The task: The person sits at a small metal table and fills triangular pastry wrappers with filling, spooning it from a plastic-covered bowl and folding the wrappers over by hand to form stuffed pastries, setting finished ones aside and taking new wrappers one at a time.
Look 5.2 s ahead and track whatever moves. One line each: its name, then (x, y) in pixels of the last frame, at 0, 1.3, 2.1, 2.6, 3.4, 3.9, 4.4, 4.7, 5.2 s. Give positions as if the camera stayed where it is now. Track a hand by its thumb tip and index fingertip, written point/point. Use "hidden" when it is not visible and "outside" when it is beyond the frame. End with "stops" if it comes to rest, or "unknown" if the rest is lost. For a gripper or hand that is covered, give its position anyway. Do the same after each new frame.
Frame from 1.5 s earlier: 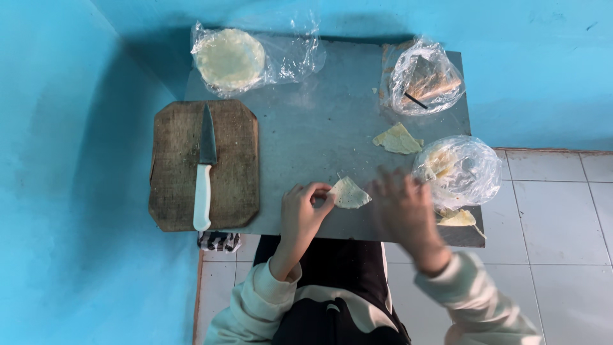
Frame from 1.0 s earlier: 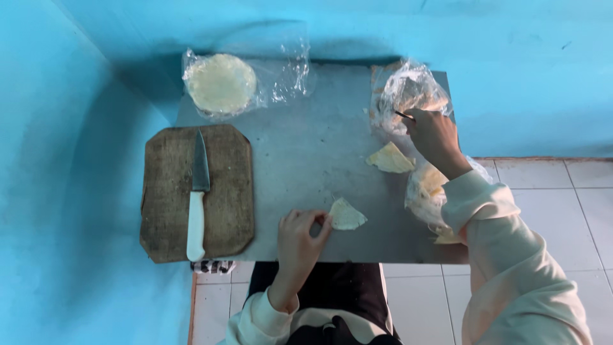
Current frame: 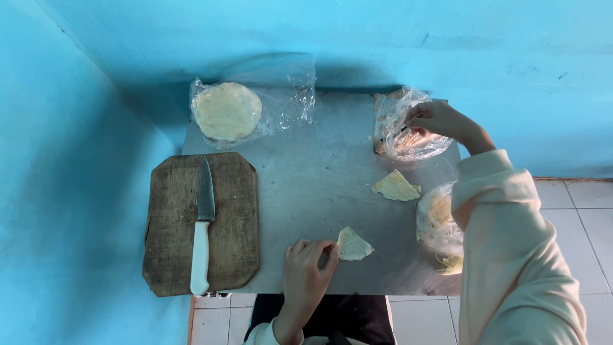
small black spoon: (406, 127) (414, 172) (367, 241) (360, 251) (354, 253) (361, 252) (372, 246) (410, 194) (410, 136)
right hand: (409, 122)/(407, 124) (449, 156)/(437, 162) (385, 242)/(384, 240) (371, 259)/(376, 259) (361, 267)/(364, 264) (370, 264)/(374, 262) (389, 256)/(392, 254) (438, 208)/(432, 202) (420, 132)/(416, 129)

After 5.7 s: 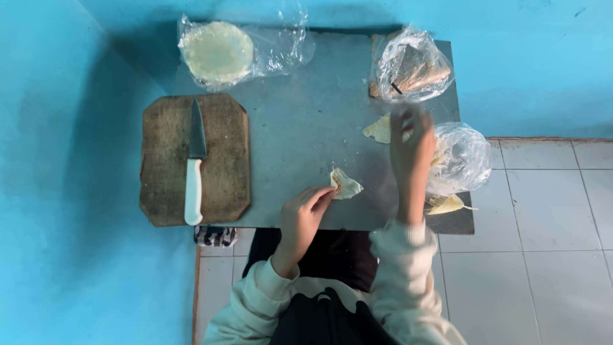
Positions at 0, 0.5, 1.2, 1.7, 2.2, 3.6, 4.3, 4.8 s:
right hand: (395, 115)/(400, 112) (357, 192)/(364, 186) (354, 189)/(363, 175) (350, 185)/(359, 171) (353, 185)/(355, 173) (342, 209)/(344, 193) (344, 192)/(345, 178) (349, 197)/(345, 187)

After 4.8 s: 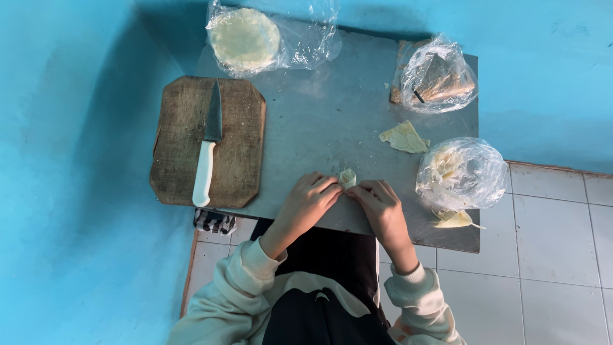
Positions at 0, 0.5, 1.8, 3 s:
right hand: (355, 200)/(352, 189) (358, 199)/(354, 190) (354, 188)/(356, 182) (369, 182)/(351, 176)

